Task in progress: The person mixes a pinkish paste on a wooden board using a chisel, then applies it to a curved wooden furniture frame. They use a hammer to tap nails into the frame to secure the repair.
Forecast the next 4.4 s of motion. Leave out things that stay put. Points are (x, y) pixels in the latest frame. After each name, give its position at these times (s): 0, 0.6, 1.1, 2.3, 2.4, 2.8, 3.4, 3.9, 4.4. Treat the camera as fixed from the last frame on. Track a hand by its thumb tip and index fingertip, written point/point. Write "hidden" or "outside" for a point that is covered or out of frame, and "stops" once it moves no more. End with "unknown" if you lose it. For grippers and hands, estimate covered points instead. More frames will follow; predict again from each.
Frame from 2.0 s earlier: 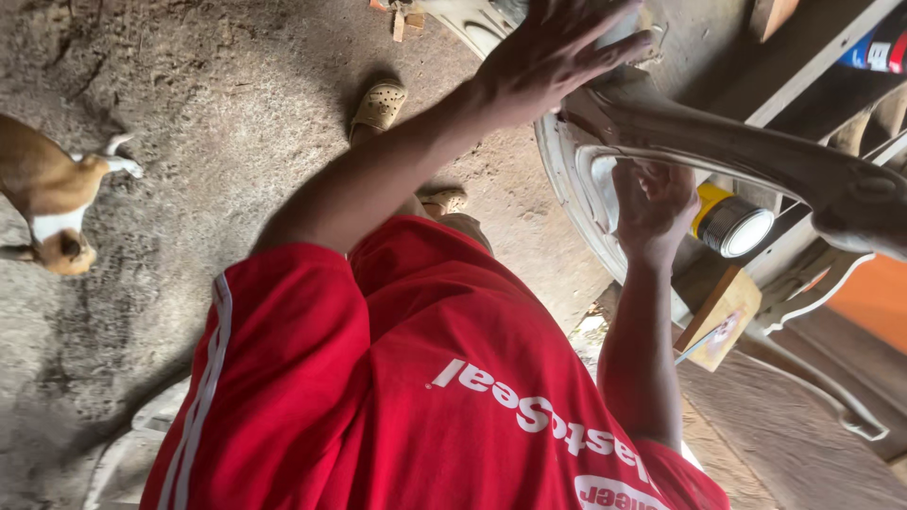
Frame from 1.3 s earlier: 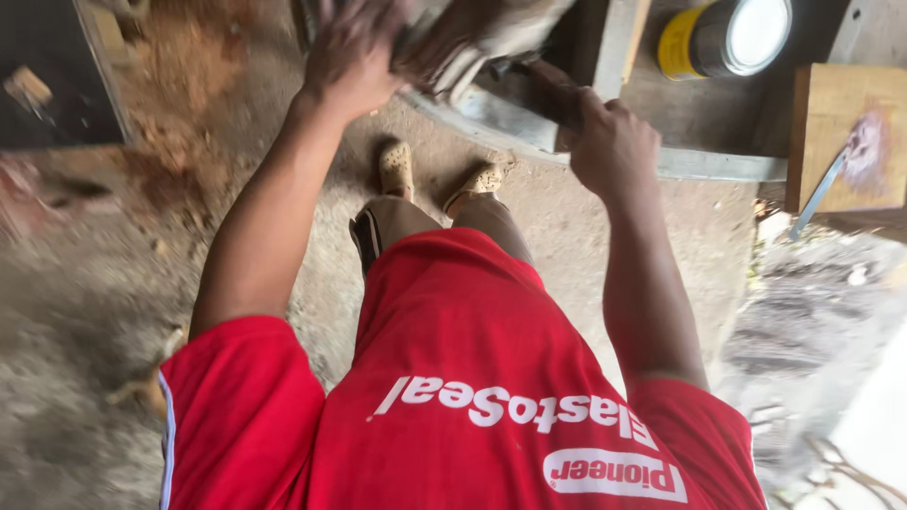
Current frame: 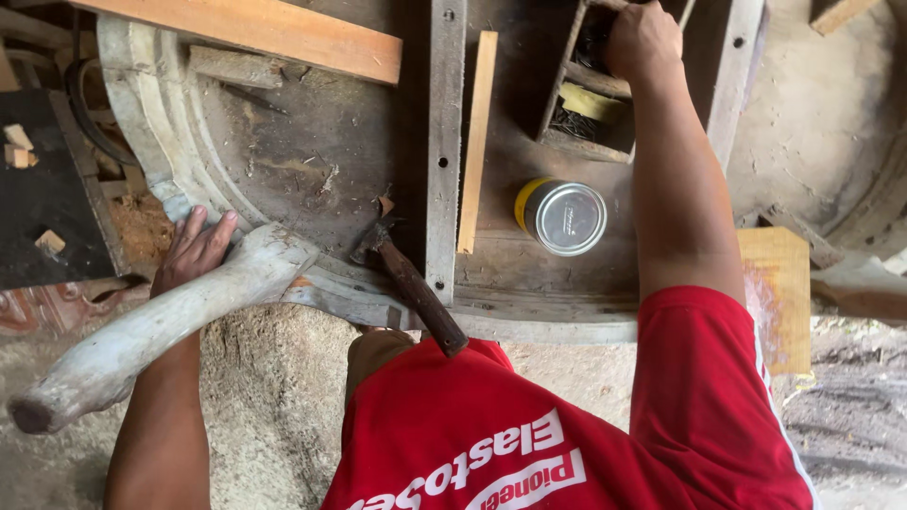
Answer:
claw hammer with brown wooden handle: (408, 280) (408, 280) (408, 280) (398, 271) (404, 276) (331, 353) (216, 423) (209, 366) (166, 342)
left hand: (238, 254)/(232, 214) (240, 246)/(235, 212) (237, 253)/(229, 215) (264, 269)/(212, 212) (263, 273)/(204, 221) (207, 276)/(161, 243) (144, 480)/(162, 486) (124, 335)/(130, 343) (141, 344)/(136, 349)
right hand: (626, 36)/(625, 34) (613, 37)/(622, 38) (510, 75)/(509, 87) (396, 299)/(400, 293) (393, 297)/(400, 289) (303, 344)/(310, 321) (207, 444)/(213, 433) (177, 359)/(236, 362) (155, 328)/(195, 343)

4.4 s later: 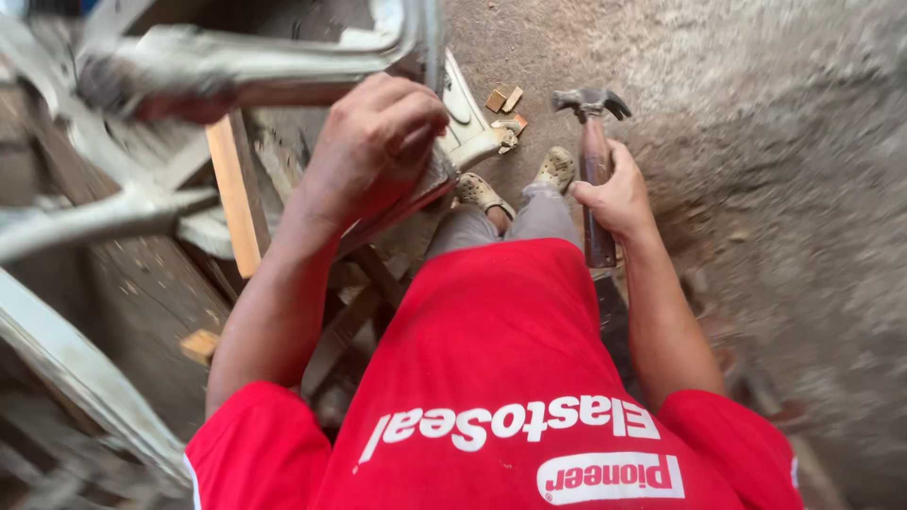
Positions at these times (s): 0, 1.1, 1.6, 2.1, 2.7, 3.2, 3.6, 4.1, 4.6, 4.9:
claw hammer with brown wooden handle: (595, 167) (465, 166) (470, 165) (458, 161) (470, 161) (480, 165) (478, 180) (487, 174) (452, 168) (484, 176)
left hand: (431, 122)/(430, 121) (427, 64)/(453, 71) (414, 66)/(464, 64) (414, 67)/(464, 52) (414, 65)/(461, 53) (426, 88)/(470, 70) (351, 152)/(312, 109) (385, 91)/(336, 60) (390, 94)/(340, 61) (404, 92)/(351, 58)
right hand: (574, 181)/(595, 137) (452, 188)/(486, 150) (454, 187)/(497, 148) (455, 190)/(491, 143) (464, 189)/(511, 145) (461, 187)/(503, 157) (457, 196)/(504, 165) (461, 190)/(507, 166) (454, 189)/(494, 153) (467, 185)/(504, 164)

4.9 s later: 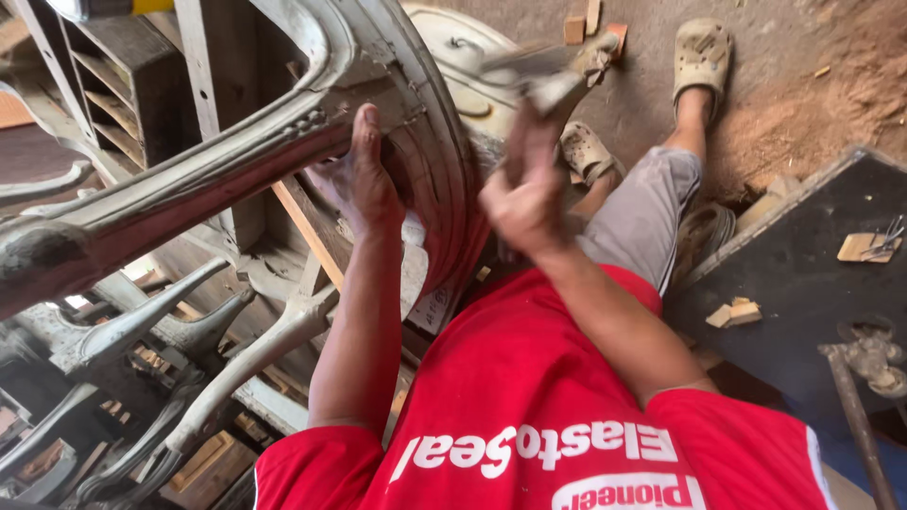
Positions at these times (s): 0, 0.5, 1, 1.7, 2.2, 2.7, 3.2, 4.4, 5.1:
claw hammer with brown wooden handle: (524, 135) (535, 54) (531, 47) (555, 96) (530, 102) (523, 106) (609, 73) (539, 91) (566, 116)
left hand: (365, 109)/(310, 114) (369, 97)/(322, 104) (372, 101)/(286, 97) (372, 99)/(322, 101) (373, 103)/(326, 112) (369, 103)/(316, 102) (371, 100)/(310, 104) (370, 104)/(323, 101) (371, 109)/(300, 100)
right hand: (505, 160)/(537, 104) (540, 105)/outside (526, 93)/outside (528, 135)/(546, 59) (517, 131)/(532, 52) (513, 138)/(532, 65) (555, 106)/(606, 41) (523, 118)/(551, 41) (540, 152)/(577, 70)

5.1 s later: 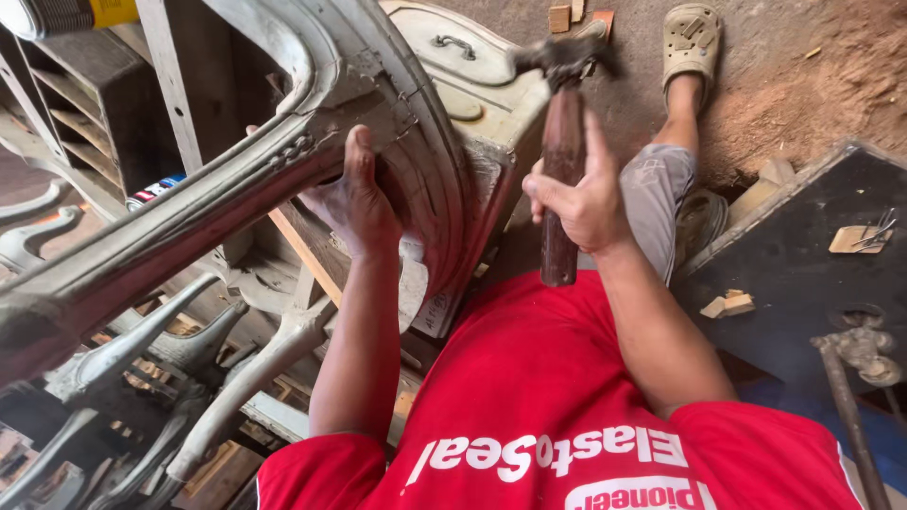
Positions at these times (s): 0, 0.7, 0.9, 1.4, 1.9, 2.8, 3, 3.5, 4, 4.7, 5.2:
claw hammer with brown wooden handle: (563, 142) (451, 151) (454, 134) (485, 113) (495, 80) (526, 99) (495, 103) (480, 120) (505, 80) (549, 124) (525, 142)
left hand: (362, 138)/(288, 131) (361, 126)/(261, 138) (367, 125)/(258, 137) (363, 130)/(257, 137) (366, 123)/(256, 136) (371, 132)/(273, 141) (362, 121)/(255, 137) (368, 131)/(269, 140) (370, 123)/(276, 130) (328, 173)/(273, 144) (352, 140)/(241, 139)
right hand: (537, 180)/(573, 94) (430, 158)/(438, 108) (425, 136)/(436, 99) (453, 97)/(443, 72) (518, 116)/(484, 37) (514, 128)/(503, 47) (475, 120)/(472, 73) (455, 141)/(455, 120) (477, 104)/(478, 16) (537, 174)/(557, 93) (506, 175)/(521, 88)

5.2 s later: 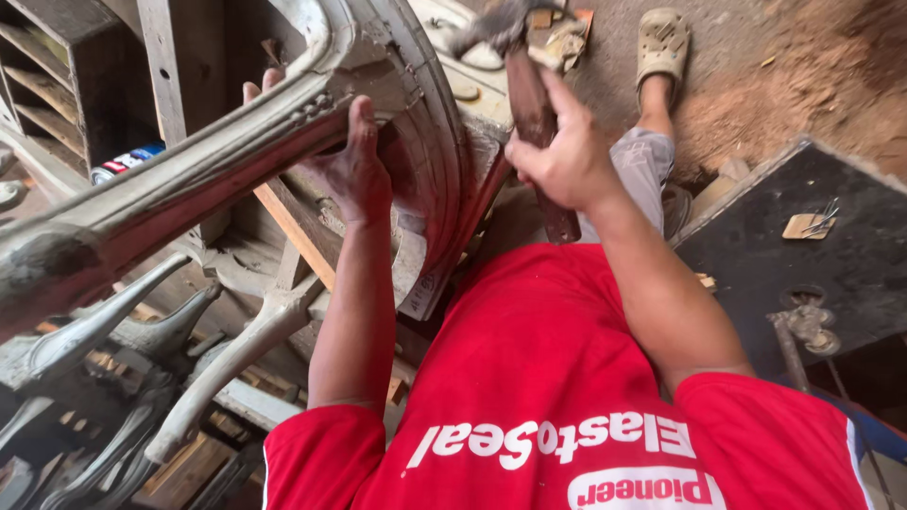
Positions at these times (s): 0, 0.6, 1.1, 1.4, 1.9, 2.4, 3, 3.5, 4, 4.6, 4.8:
claw hammer with brown wooden handle: (533, 113) (517, 104) (542, 98) (504, 113) (582, 85) (520, 122) (493, 109) (567, 109) (524, 123) (598, 113) (499, 122)
left hand: (365, 100)/(250, 92) (355, 99)/(250, 99) (352, 103)/(246, 101) (357, 105)/(251, 101) (358, 110)/(254, 108) (359, 99)/(252, 98) (361, 104)/(259, 102) (358, 97)/(250, 90) (352, 122)/(251, 139) (360, 98)/(253, 103) (367, 93)/(264, 88)
right hand: (514, 144)/(532, 60) (520, 134)/(503, 61) (517, 128)/(521, 53) (514, 140)/(530, 59) (543, 117)/(562, 75) (511, 137)/(533, 71) (503, 152)/(533, 74) (508, 137)/(548, 78) (526, 142)/(557, 97) (533, 146)/(569, 103) (503, 149)/(535, 83)

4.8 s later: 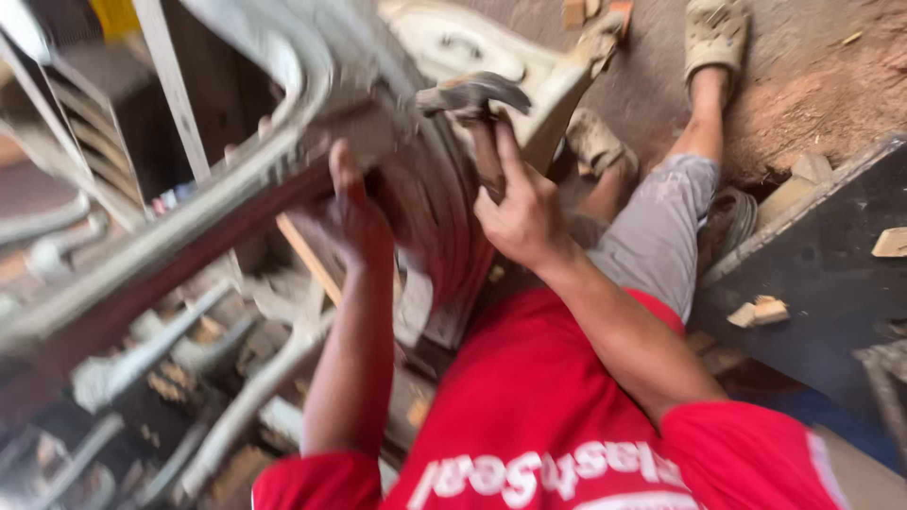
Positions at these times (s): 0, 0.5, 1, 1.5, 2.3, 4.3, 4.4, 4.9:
claw hammer with brown wooden handle: (489, 156) (597, 133) (474, 173) (588, 157) (477, 165) hidden (196, 379) (847, 203)
left hand: (346, 138)/(243, 144) (341, 151)/(263, 163) (339, 150)/(261, 153) (354, 144)/(258, 164) (360, 138)/(260, 150) (438, 267)/(375, 222) (436, 267)/(359, 218) (262, 264)/(284, 195)
right hand: (498, 184)/(525, 112) (523, 170)/(572, 100) (492, 193)/(498, 122) (555, 186)/(617, 104) (479, 194)/(496, 108) (216, 337)/(207, 328) (236, 408)/(167, 395) (819, 258)/(863, 140)

